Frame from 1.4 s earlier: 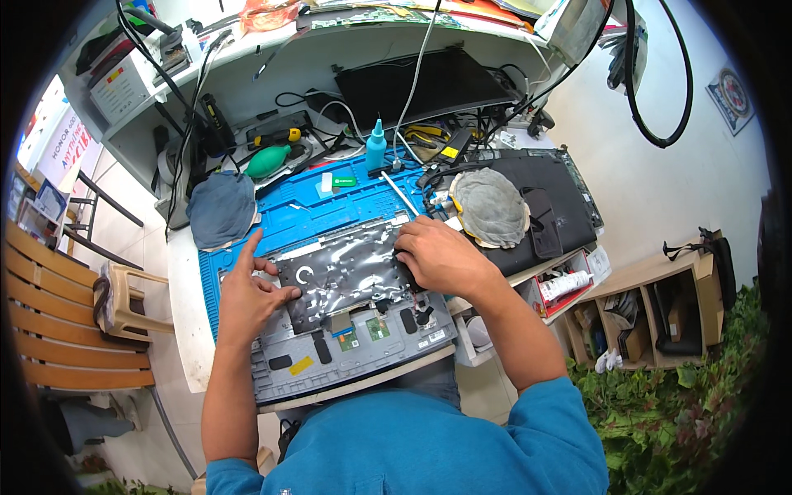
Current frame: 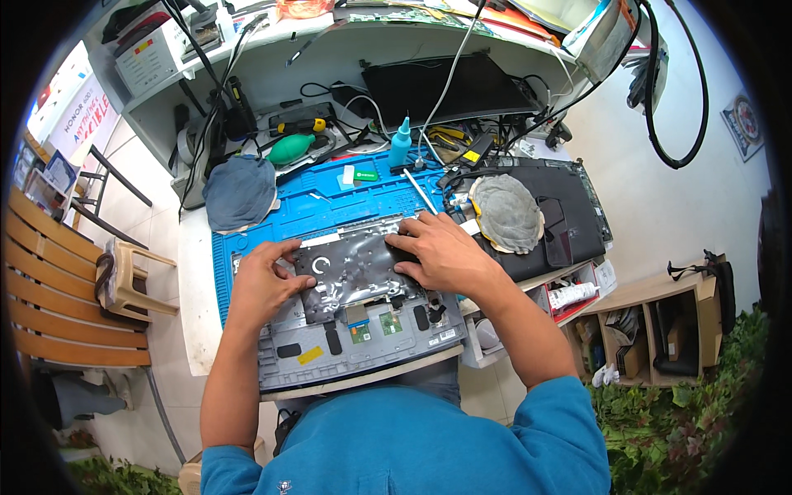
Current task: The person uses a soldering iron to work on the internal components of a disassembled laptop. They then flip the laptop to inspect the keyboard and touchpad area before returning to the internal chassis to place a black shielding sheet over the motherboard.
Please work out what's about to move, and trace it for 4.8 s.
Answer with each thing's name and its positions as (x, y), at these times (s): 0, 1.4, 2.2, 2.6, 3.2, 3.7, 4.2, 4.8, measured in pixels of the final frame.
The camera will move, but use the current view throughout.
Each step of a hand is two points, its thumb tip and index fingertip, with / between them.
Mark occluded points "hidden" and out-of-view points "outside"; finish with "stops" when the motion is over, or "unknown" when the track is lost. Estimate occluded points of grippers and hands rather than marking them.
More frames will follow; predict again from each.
left hand: (310, 286)/(298, 243) (311, 271)/(302, 237) (307, 269)/(285, 226) (307, 271)/(280, 223) (308, 271)/(277, 220) (311, 273)/(276, 216) (315, 274)/(278, 214) (297, 262)/(267, 214)
right hand: (398, 269)/(392, 241) (399, 268)/(396, 204) (396, 270)/(398, 237) (399, 270)/(403, 237) (404, 257)/(400, 225) (368, 271)/(356, 240) (371, 272)/(355, 246) (373, 273)/(332, 261)

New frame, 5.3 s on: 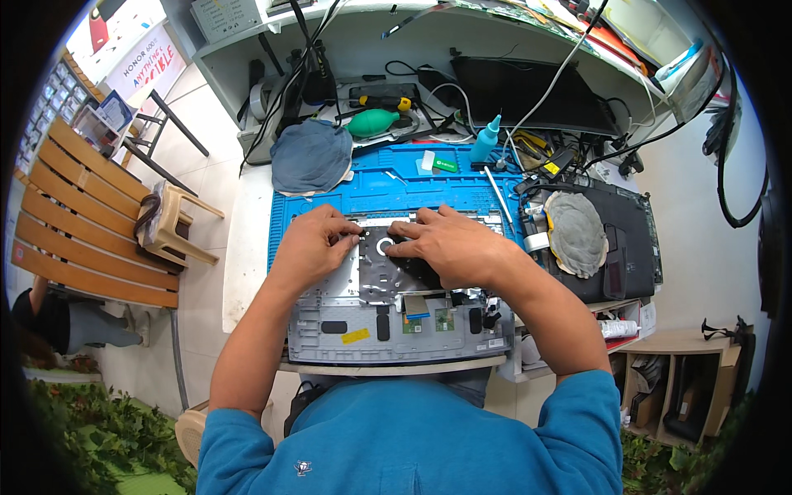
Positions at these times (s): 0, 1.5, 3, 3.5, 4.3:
left hand: (353, 238)/(356, 228) (359, 230)/(350, 229) (334, 296)/(367, 286) (344, 307)/(361, 294) (355, 306)/(359, 297)
right hand: (438, 272)/(390, 251) (402, 256)/(377, 240) (411, 278)/(378, 269) (414, 294)/(383, 286) (516, 276)/(514, 262)

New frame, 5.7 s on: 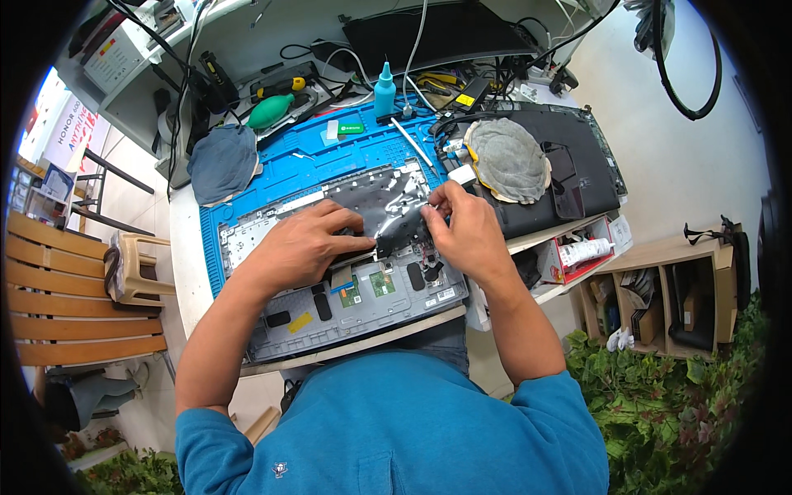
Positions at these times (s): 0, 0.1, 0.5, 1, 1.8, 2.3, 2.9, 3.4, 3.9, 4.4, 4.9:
left hand: (339, 257)/(370, 244) (340, 257)/(372, 243) (340, 256)/(373, 239) (338, 250)/(371, 233) (344, 249)/(375, 237) (348, 248)/(374, 236) (347, 246)/(376, 236) (351, 245)/(377, 237) stops
right hand: (427, 212)/(435, 203) (422, 217)/(434, 200) (419, 220)/(430, 196) (392, 269)/(408, 261) (382, 286)/(388, 270) (385, 279)/(390, 255) (394, 275)/(394, 260) (433, 233)/(430, 218) (421, 251)/(436, 236) (424, 259)/(432, 244) (410, 280)/(417, 244)

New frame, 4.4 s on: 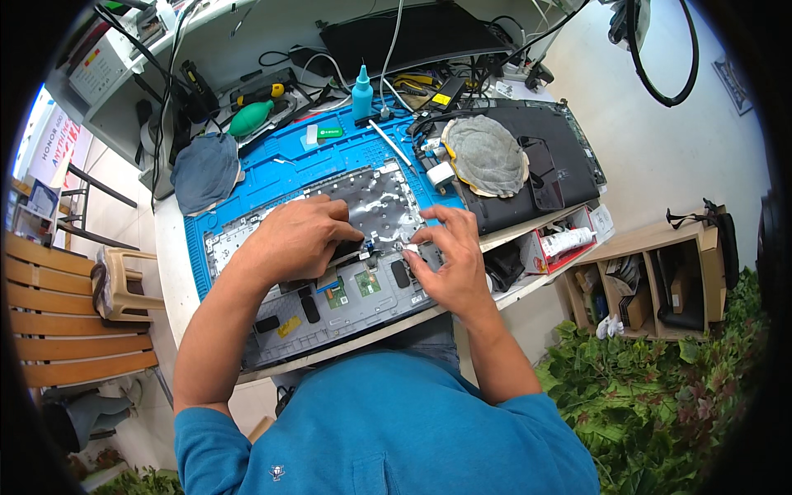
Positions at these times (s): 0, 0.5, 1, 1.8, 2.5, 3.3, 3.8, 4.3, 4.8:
left hand: (336, 242)/(358, 238) (335, 243)/(358, 238) (341, 239)/(359, 237) (367, 182)/(368, 172) (362, 181)/(362, 172) (362, 180)/(363, 172) (369, 193)/(363, 171) (381, 235)/(373, 198) (393, 238)/(377, 203)
right hand: (407, 257)/(414, 242) (394, 278)/(399, 243) (396, 274)/(396, 246) (392, 267)/(396, 244) (420, 241)/(422, 227) (414, 251)/(418, 244) (414, 252)/(422, 249) (413, 270)/(413, 245) (420, 270)/(412, 249)

